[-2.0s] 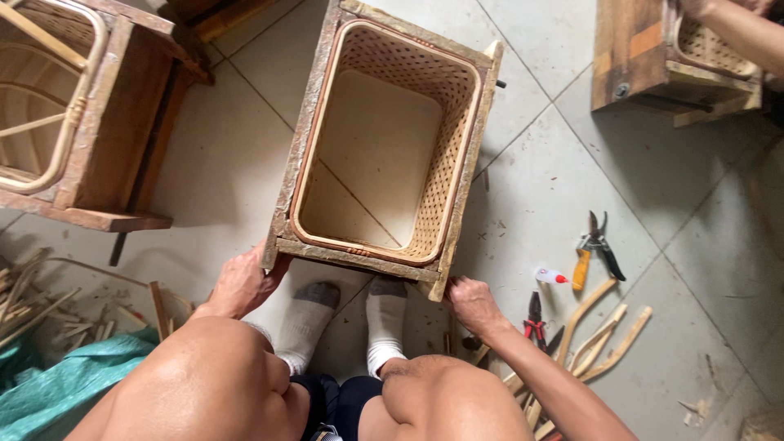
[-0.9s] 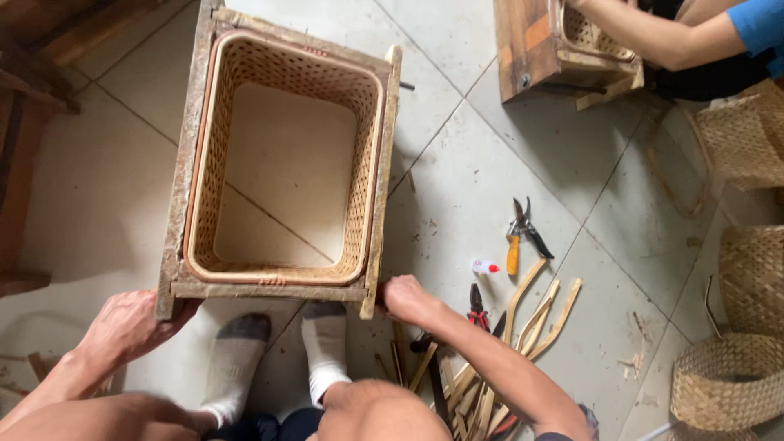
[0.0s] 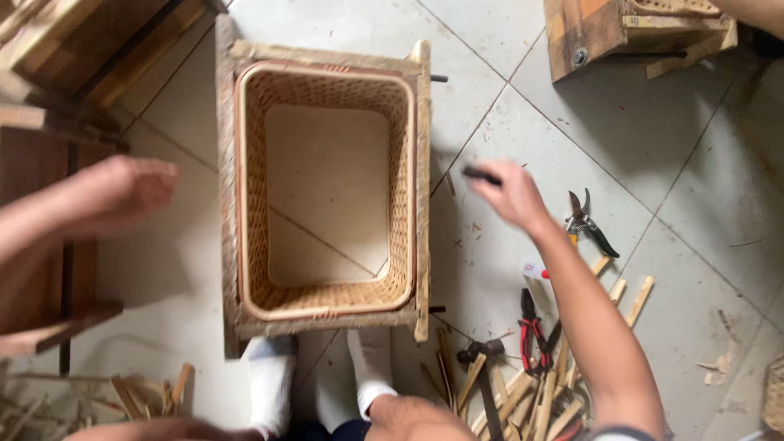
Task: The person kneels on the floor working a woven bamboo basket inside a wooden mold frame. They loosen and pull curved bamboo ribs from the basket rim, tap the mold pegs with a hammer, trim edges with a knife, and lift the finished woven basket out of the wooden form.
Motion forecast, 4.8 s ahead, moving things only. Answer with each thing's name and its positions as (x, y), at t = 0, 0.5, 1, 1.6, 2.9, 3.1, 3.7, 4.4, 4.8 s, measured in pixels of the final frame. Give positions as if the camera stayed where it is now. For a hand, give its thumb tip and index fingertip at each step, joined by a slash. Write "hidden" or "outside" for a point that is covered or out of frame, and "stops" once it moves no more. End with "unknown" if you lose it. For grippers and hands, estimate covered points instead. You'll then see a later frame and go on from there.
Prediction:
wooden mold frame with woven basket: (326, 192) (302, 215) (320, 218) (332, 209) (313, 216) (308, 213) (307, 211) (314, 212) (314, 214)
black tubular socket wrench: (483, 175) (428, 95) (438, 113) hidden (450, 114) (449, 143) hidden hidden (453, 149)
left hand: (182, 205)/(187, 175) (235, 46)/(232, 74) (236, 62)/(236, 81) (249, 49)/(248, 67) (242, 41)/(234, 60) (241, 39)/(235, 60) (244, 37)/(239, 60) stops
right hand: (473, 185)/(469, 170) (427, 103)/(425, 87) (403, 106)/(411, 115) (411, 96)/(414, 103) (445, 117)/(449, 110) (441, 141)/(453, 124) (406, 93)/(397, 80) (429, 81)/(409, 80) (426, 74)/(411, 66)

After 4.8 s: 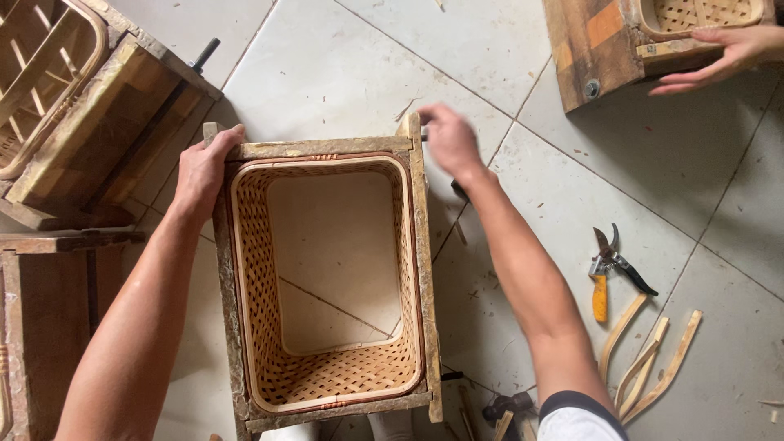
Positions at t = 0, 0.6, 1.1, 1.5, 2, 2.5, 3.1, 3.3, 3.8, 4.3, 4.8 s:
wooden mold frame with woven basket: (326, 279) (324, 277) (320, 278) (312, 277) (316, 276) (308, 251) (310, 239) (304, 242) (303, 238) (305, 239) (319, 242)
left hand: (238, 129)/(244, 143) (237, 132)/(245, 128) (237, 127)/(250, 144) (237, 126)/(246, 148) (243, 116)/(249, 138) (248, 319)/(238, 309) (272, 395)/(270, 384) (269, 395)/(266, 381) (267, 389)/(263, 375) (276, 392)/(269, 375) (272, 394)/(263, 376)
right hand: (430, 123)/(413, 117) (431, 126)/(412, 122) (429, 130)/(415, 119) (427, 132)/(412, 121) (424, 145)/(415, 144) (442, 400)/(441, 378) (452, 367)/(445, 351) (447, 368)/(438, 352) (446, 363)/(435, 357) (451, 358)/(436, 353) (454, 365)/(442, 354)

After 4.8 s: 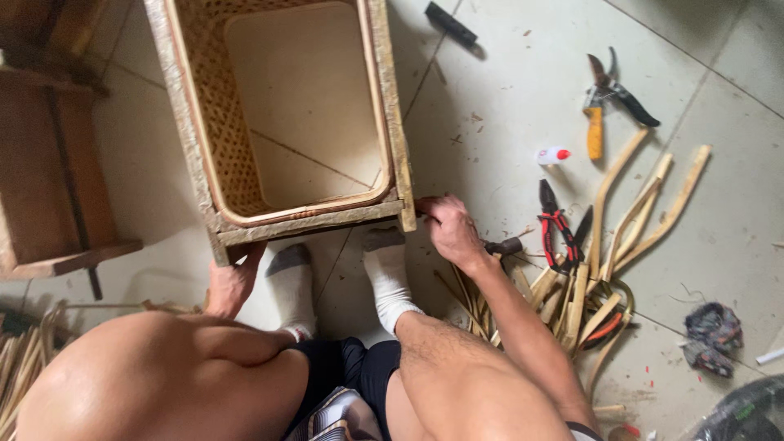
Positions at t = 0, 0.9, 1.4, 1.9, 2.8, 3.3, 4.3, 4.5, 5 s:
wooden mold frame with woven basket: (284, 92) (298, 60) (315, 63) (313, 45) (316, 19) stops
dark hammer: (505, 249) (505, 249) (538, 248) (414, 211) (464, 182) outside outside outside outside
left hand: (255, 249)/(246, 236) (276, 200)/(267, 186) (282, 194)/(259, 170) (283, 189)/(240, 148) (287, 193)/(243, 152) (287, 200)/(247, 155) (261, 201)/(223, 148) (261, 203)/(225, 147) (255, 196)/(224, 145)
right hand: (437, 212)/(425, 204) (500, 290)/(517, 280) (516, 258)/(528, 255) (421, 230)/(432, 213) (460, 197)/(446, 190) outside outside outside outside

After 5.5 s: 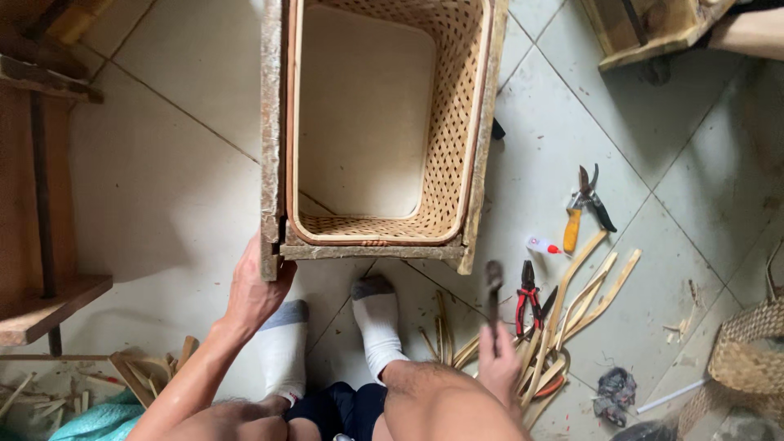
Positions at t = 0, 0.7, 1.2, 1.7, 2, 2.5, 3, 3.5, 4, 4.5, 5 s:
wooden mold frame with woven basket: (382, 110) (381, 107) (377, 103) (380, 116) (381, 124) (373, 117) (375, 116) (371, 128) (359, 131) (359, 146) (369, 138)
dark hammer: (494, 306) (416, 294) (426, 297) (420, 295) (413, 307) (439, 309) stops
knife with long wooden handle: (546, 306) (546, 306) (546, 306) (546, 306) (546, 306) (546, 306) (546, 306) (546, 306) (546, 306) (546, 306) (576, 335)
left hand: (287, 260)/(279, 219) (286, 263)/(263, 216) (288, 262)/(270, 218) (345, 268)/(336, 226) (348, 268)/(340, 243) (346, 274)/(335, 247) (356, 252)/(335, 250) (349, 279)/(340, 246) (337, 284)/(331, 248) (317, 289)/(313, 242) (305, 276)/(294, 240)
right hand: (484, 328)/(492, 318) (429, 318)/(440, 301) (423, 317)/(436, 307) (415, 321)/(427, 308) (414, 335)/(424, 316) (445, 341)/(447, 324) (435, 337)/(446, 325) (439, 335)/(443, 317) (426, 334)/(439, 324) (544, 327)/(544, 330) (588, 322)/(591, 321)

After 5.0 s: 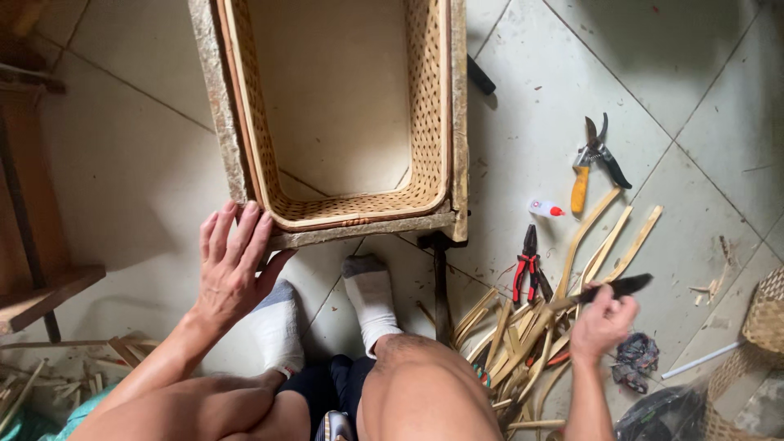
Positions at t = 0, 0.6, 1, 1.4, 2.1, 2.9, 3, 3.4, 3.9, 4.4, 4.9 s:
wooden mold frame with woven basket: (337, 98) (345, 84) (345, 83) (339, 77) (336, 57) (341, 65) (341, 67) (342, 64) (330, 80) (337, 74) (325, 77)
knife with long wooden handle: (586, 298) (552, 251) (568, 187) (545, 254) outside outside outside outside outside outside (517, 65)
left hand: (286, 251)/(267, 214) (282, 240)/(299, 221) (283, 240)/(301, 223) (320, 252)/(303, 216) (299, 162)/(274, 119) (240, 39)/outside (240, 41)/outside outside outside outside (270, 48)/outside
right hand: (599, 283)/(602, 282) (493, 232)/(483, 215) (468, 211)/(494, 216) (500, 228)/(502, 213) outside outside outside outside outside outside (483, 16)/(495, 47)

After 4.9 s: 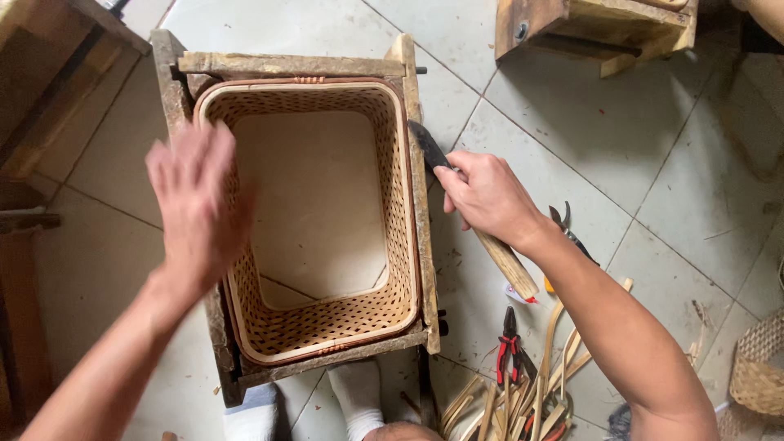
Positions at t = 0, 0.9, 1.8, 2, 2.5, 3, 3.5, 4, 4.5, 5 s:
wooden mold frame with woven basket: (306, 214) (305, 204) (303, 202) (303, 205) (309, 203) (310, 198) (319, 187) (265, 188) (262, 184) (257, 185)
knife with long wooden handle: (472, 211) (457, 209) (486, 332) (473, 311) (479, 272) (508, 305) (450, 265) (400, 316) (502, 210) (499, 190)
left hand: (258, 193)/(235, 148) (302, 356)/(281, 345) (299, 355)/(281, 345) (298, 354)/(281, 344) (305, 352)/(283, 345) (304, 351)/(284, 337) (234, 220)/(194, 182) (229, 125)/(219, 99) (330, 278)/(311, 282) (330, 281)/(312, 281)
right hand: (441, 170)/(453, 191) (429, 168)/(435, 189) (456, 283)/(461, 297) (442, 271)/(449, 284) (443, 235)/(454, 248) (469, 260)/(474, 264) (450, 239)/(444, 233) (398, 306)/(389, 293) (469, 223)/(443, 214) (472, 211)/(442, 203)

